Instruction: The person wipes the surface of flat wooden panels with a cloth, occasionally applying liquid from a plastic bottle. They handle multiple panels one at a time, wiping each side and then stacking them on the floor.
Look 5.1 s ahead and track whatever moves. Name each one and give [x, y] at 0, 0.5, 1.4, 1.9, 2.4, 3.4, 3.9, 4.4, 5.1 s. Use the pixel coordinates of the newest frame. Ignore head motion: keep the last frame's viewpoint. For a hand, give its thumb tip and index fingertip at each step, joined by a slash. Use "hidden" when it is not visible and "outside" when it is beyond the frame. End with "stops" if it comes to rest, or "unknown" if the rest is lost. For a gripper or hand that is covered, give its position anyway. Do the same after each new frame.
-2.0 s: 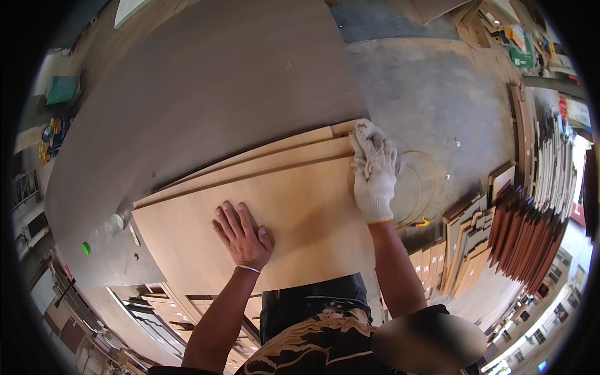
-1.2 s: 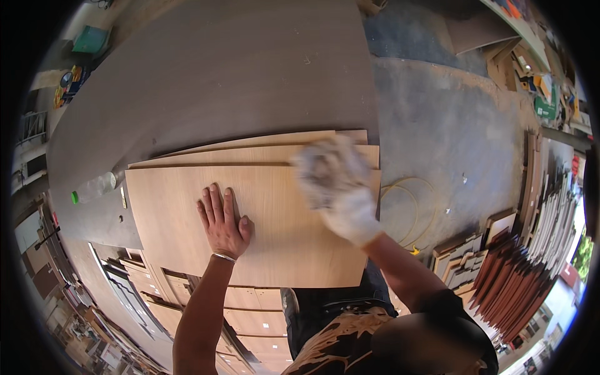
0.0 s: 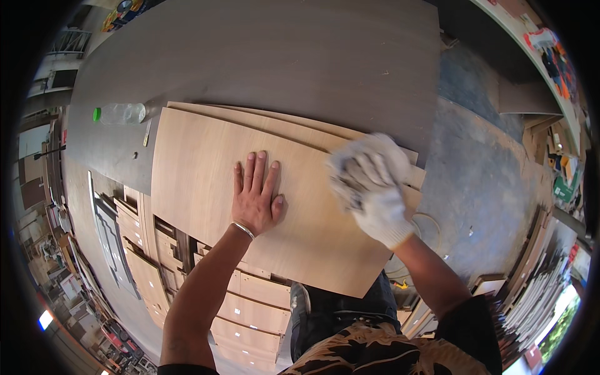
grey-white wiping cloth: [367, 169] [362, 164] [366, 176] [351, 150] [272, 118] [185, 95] [282, 97] [392, 171] [220, 117]
clear plastic bottle with green cap: [121, 113] [121, 113] [121, 113] [121, 113] [121, 113] [108, 84] [139, 84] stops
left hand: [277, 195]/[274, 161] [285, 191]/[282, 157] [288, 192]/[284, 158] [307, 200]/[301, 164] [144, 132]/[121, 132] [131, 84]/[133, 75] [159, 89]/[152, 80] [275, 208]/[275, 181] [282, 207]/[280, 187]
right hand: [349, 198]/[341, 179] [340, 187]/[342, 161] [342, 201]/[342, 177] [334, 174]/[329, 148] [296, 122]/[289, 109] [195, 84]/[199, 77] [306, 98]/[304, 85] [380, 193]/[378, 170] [209, 142]/[201, 122]

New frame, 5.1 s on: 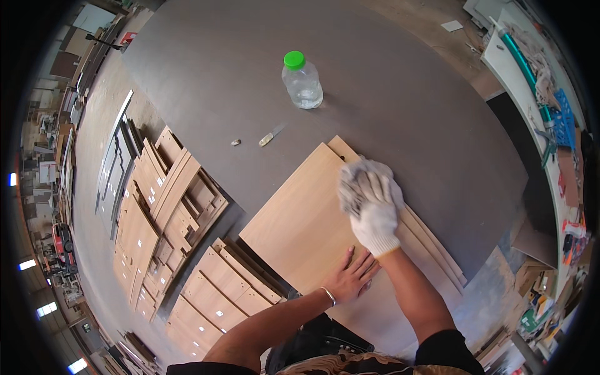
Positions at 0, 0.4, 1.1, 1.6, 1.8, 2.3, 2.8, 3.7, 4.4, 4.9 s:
grey-white wiping cloth: [368, 187] [336, 161] [418, 229] [445, 272] [405, 229] [442, 274] [427, 255] [449, 282] [447, 283] [455, 291]
left hand: [369, 281]/[375, 266] [368, 284]/[371, 272] [362, 282]/[373, 263] [356, 277]/[368, 255] [353, 276]/[364, 254] [352, 272]/[363, 250] [349, 269]/[360, 246] [349, 268]/[359, 244] [351, 268]/[362, 244] [354, 271]/[364, 247]
right hand: [343, 200]/[345, 176] [316, 178]/[319, 157] [397, 238]/[398, 219] [423, 278]/[430, 262] [383, 243]/[392, 222] [423, 281]/[435, 266] [403, 263]/[419, 245] [430, 285]/[445, 273] [429, 283]/[444, 271] [440, 292]/[454, 282]

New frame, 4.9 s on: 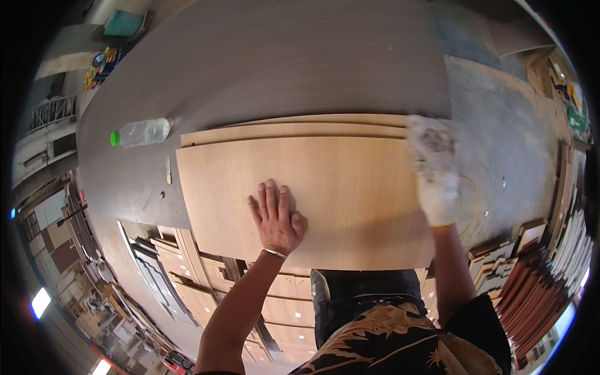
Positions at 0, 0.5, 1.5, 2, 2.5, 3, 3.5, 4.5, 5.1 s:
grey-white wiping cloth: [432, 144] [234, 139] [193, 140] [246, 115] [192, 131] [210, 223] [195, 139] [221, 229] [230, 228]
light wooden panel: [311, 202] [311, 202] [311, 202] [301, 186] [298, 192] [287, 189] stops
left hand: [295, 212]/[282, 186] [315, 218]/[299, 191] [324, 213]/[315, 187] [332, 200]/[316, 167] [299, 206]/[282, 180] [301, 204]/[288, 178] [300, 201]/[281, 175] [292, 194]/[276, 171] [295, 193]/[276, 171]
right hand: [416, 160]/[421, 136] [225, 166]/[218, 150] [196, 160]/[188, 151] [251, 128]/[238, 112] [208, 173]/[194, 160] [207, 191]/[195, 180] [211, 180]/[197, 168] [239, 236]/[223, 237] [247, 244]/[232, 241]

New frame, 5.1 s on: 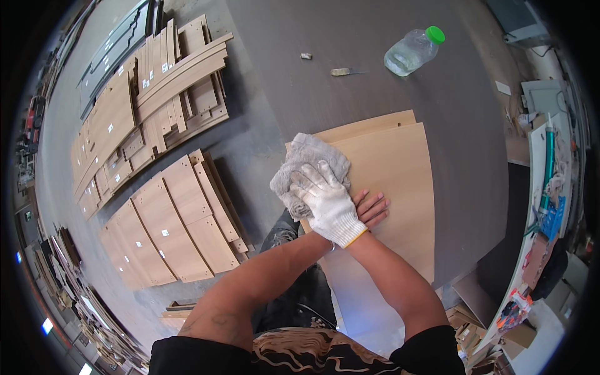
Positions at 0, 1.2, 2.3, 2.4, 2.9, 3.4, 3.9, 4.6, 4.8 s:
grey-white wiping cloth: [308, 172] [303, 152] [357, 290] [361, 289] [357, 281] [252, 211] [357, 199] [392, 149] [390, 146]
clear plastic bottle with green cap: [412, 53] [412, 53] [412, 53] [412, 53] [412, 53] [412, 53] [429, 88] [455, 92] [442, 86]
left hand: [372, 229]/[388, 210] [362, 236]/[381, 216] [359, 144]/[386, 141] [363, 142]/[389, 138] [376, 138]/[399, 136] [384, 51]/[391, 28] [419, 78]/[439, 83] [439, 70]/[453, 86] [423, 66]/[441, 82]
right hand: [300, 200]/[291, 177] [306, 175]/[301, 152] [349, 274]/[362, 278] [355, 273]/[366, 277] [347, 268]/[359, 270] [249, 246]/[262, 220] [345, 221]/[359, 207] [382, 164]/[398, 158] [369, 149]/[392, 149]

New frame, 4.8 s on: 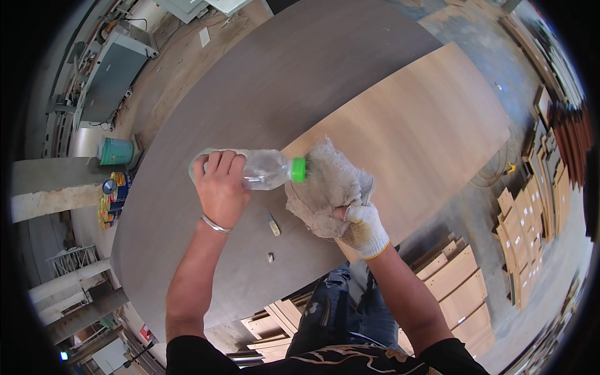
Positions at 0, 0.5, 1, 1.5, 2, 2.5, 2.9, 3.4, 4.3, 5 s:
grey-white wiping cloth: [327, 187] [323, 191] [334, 187] [339, 198] [342, 194] [338, 187] [329, 184] [377, 212] [465, 160] [407, 218]
clear plastic bottle with green cap: [247, 169] [224, 169] [226, 163] [226, 163] [228, 150] [264, 144] [242, 154] [229, 167] stops
light wooden panel: [401, 146] [401, 146] [401, 146] [401, 146] [401, 146] [401, 146] [401, 146] [401, 146] [387, 128] [376, 142]
left hand: [237, 179]/[243, 162] [241, 185]/[226, 178] [322, 222]/[324, 212] [278, 222]/[267, 213] [238, 158]/[221, 140] [265, 152]/[279, 128] [241, 163]/[251, 137] [233, 175]/[220, 163] [399, 151]/[411, 127] [396, 154]/[409, 129]
right hand: [338, 214]/[329, 178] [360, 189]/[329, 175] [362, 196]/[333, 180] [363, 199]/[343, 183] [368, 203]/[347, 182] [371, 178]/[338, 168] [368, 176]/[332, 164] [410, 215]/[387, 200] [433, 180]/[443, 161] [404, 209]/[407, 191]

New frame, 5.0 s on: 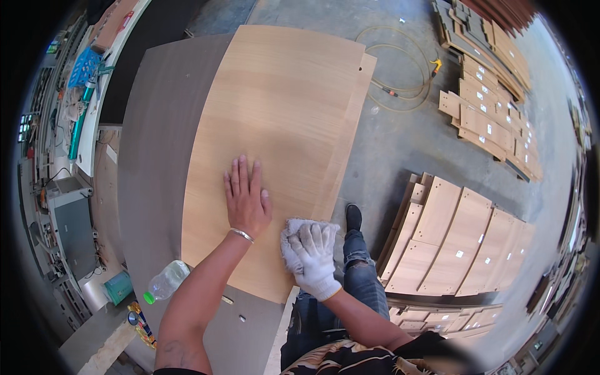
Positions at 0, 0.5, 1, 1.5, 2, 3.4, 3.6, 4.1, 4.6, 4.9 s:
grey-white wiping cloth: [308, 243] [347, 121] [374, 57] [362, 81] [369, 52] [309, 245] [306, 243] [299, 259] [316, 223] [283, 294]
left hand: [260, 193]/[255, 162] [263, 199]/[257, 169] [265, 201]/[258, 172] [262, 200]/[254, 171] [265, 193]/[258, 165] [271, 171]/[265, 145] [267, 172]/[261, 146] unknown
right hand: [300, 236]/[293, 218] [342, 129]/[339, 106] [359, 79]/[355, 59] [350, 101]/[348, 78] [365, 58]/[361, 45] [301, 254]/[296, 230] [299, 254]/[291, 231] [292, 272]/[279, 256] [304, 250]/[292, 231] [281, 311]/[268, 299]

